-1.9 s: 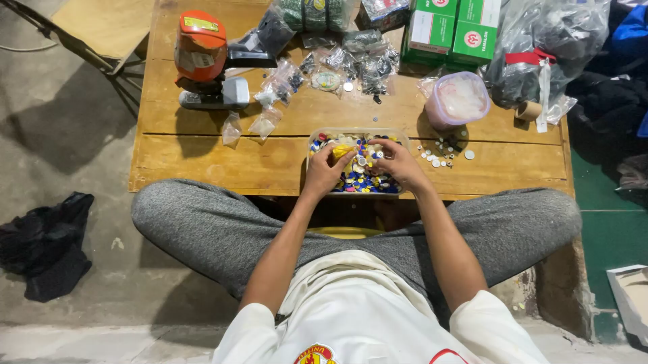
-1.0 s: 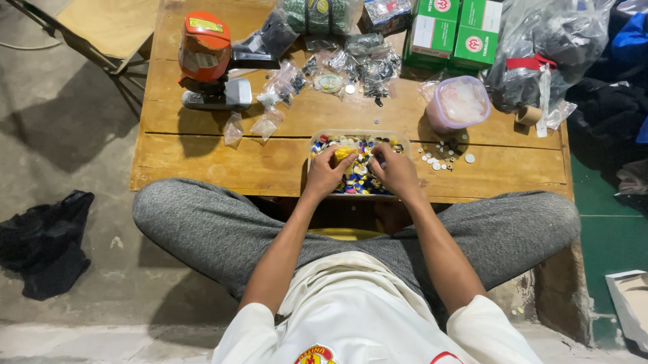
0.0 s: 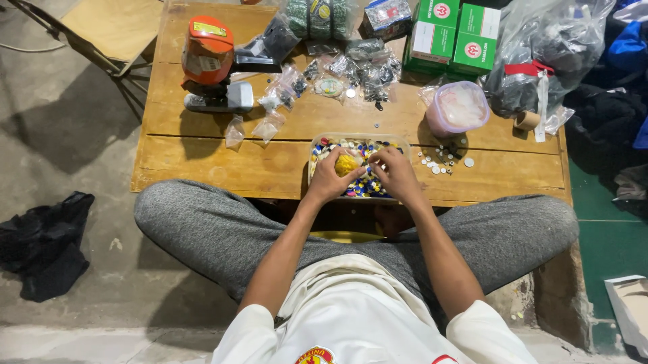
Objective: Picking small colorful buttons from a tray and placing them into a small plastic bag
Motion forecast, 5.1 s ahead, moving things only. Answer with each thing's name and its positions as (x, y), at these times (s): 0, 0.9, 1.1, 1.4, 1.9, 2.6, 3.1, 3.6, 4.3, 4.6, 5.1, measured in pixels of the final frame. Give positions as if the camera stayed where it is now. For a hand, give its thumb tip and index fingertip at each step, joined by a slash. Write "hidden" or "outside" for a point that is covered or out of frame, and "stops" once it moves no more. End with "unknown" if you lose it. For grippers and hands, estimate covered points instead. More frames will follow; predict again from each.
left hand: (367, 170)/(354, 154) (359, 168)/(352, 149) (359, 164)/(348, 146) (357, 161)/(345, 145) stops
right hand: (373, 165)/(369, 159) (373, 160)/(371, 153) (365, 193)/(362, 168) (369, 169)/(366, 160) (369, 166)/(366, 152) (373, 167)/(366, 158) (365, 177)/(363, 172) (377, 168)/(369, 161) (361, 181)/(360, 171) (372, 163)/(369, 158) (378, 163)/(370, 152)

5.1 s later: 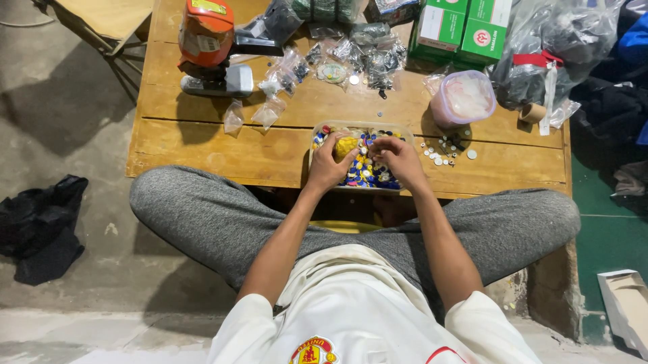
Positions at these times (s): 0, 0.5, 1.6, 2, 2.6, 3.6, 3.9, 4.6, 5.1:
small clear plastic bag of yellow buttons: (346, 145) (346, 145) (347, 145) (346, 145) (345, 145) (348, 151) (355, 160) (350, 155) (348, 152)
left hand: (359, 151)/(350, 135) (359, 150)/(350, 133) (361, 151)/(352, 135) (361, 151)/(352, 135) (358, 150)/(350, 130) (366, 157)/(355, 139) (371, 171)/(364, 155) (362, 154)/(361, 147) (363, 154)/(354, 146)
right hand: (381, 153)/(374, 141) (365, 165)/(364, 156) (375, 143)/(376, 151) (377, 146)/(373, 145) (365, 166)/(363, 159) (375, 150)/(371, 143) (367, 154)/(365, 147) (362, 176)/(364, 155) (372, 158)/(369, 153)

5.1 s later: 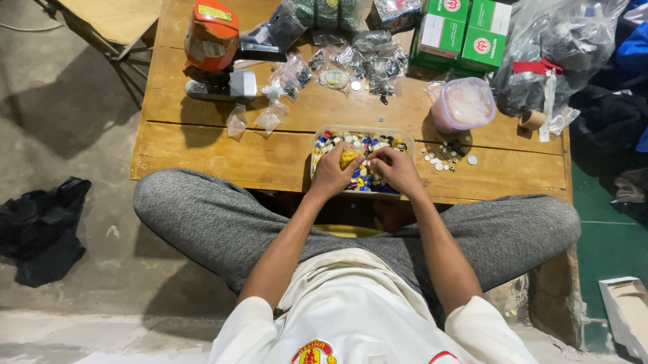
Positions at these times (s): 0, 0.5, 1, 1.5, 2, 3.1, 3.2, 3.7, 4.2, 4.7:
right hand: (373, 163)/(370, 158) (376, 162)/(371, 154) (376, 161)/(370, 154) (376, 162)/(370, 153) (378, 162)/(372, 155) (376, 162)/(369, 155) (375, 161)/(369, 153) (385, 160)/(377, 142) (375, 159)/(372, 149) (378, 163)/(371, 156)

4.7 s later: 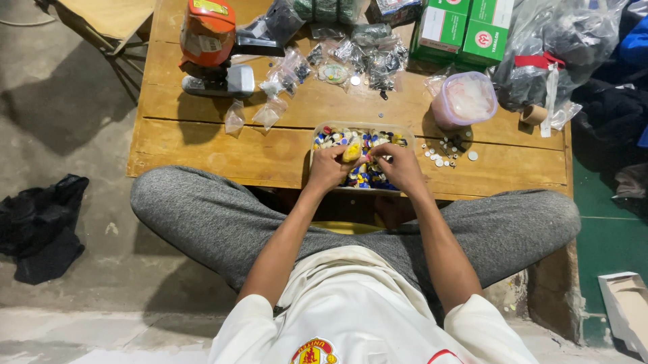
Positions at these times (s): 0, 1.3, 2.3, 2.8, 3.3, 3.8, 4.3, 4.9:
left hand: (367, 160)/(356, 158) (362, 173)/(368, 161) (367, 164)/(366, 155) (365, 167)/(364, 158) stops
right hand: (377, 159)/(370, 152) (367, 158)/(364, 153) stops

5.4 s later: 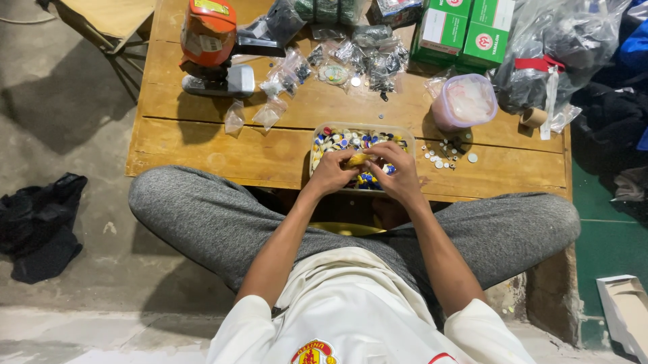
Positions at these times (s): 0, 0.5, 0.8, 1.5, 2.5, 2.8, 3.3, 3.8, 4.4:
small clear plastic bag of yellow buttons: (356, 159) (356, 158) (356, 158) (357, 157) (347, 153) (343, 154) stops
left hand: (365, 171)/(367, 160) (365, 170)/(367, 155) (364, 173)/(368, 158) (367, 175)/(368, 156) (363, 158)/(348, 153) (364, 157)/(345, 150) (362, 153)/(347, 148) stops
right hand: (364, 160)/(364, 150) (365, 158)/(364, 153) (362, 161)/(362, 151) (365, 158)/(366, 154) (358, 163)/(365, 159) (356, 175)/(356, 163) (374, 149)/(369, 142) (373, 150)/(369, 139) (369, 152)/(368, 149)

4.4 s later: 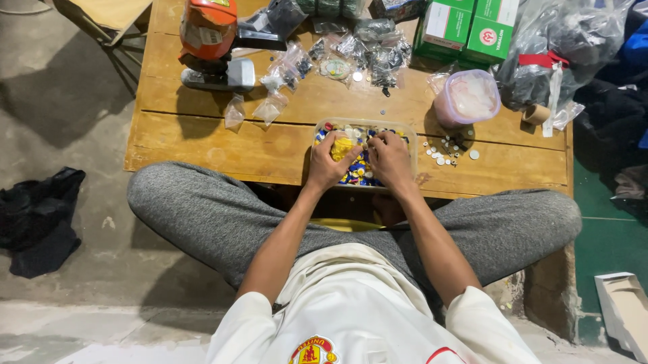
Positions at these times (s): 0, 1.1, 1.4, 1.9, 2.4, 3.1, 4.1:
right hand: (371, 148)/(369, 144) (361, 159)/(363, 149) (362, 161)/(363, 153) (368, 162)/(373, 157) (378, 153)/(373, 146) (377, 149)/(377, 139) (364, 162)/(360, 156)

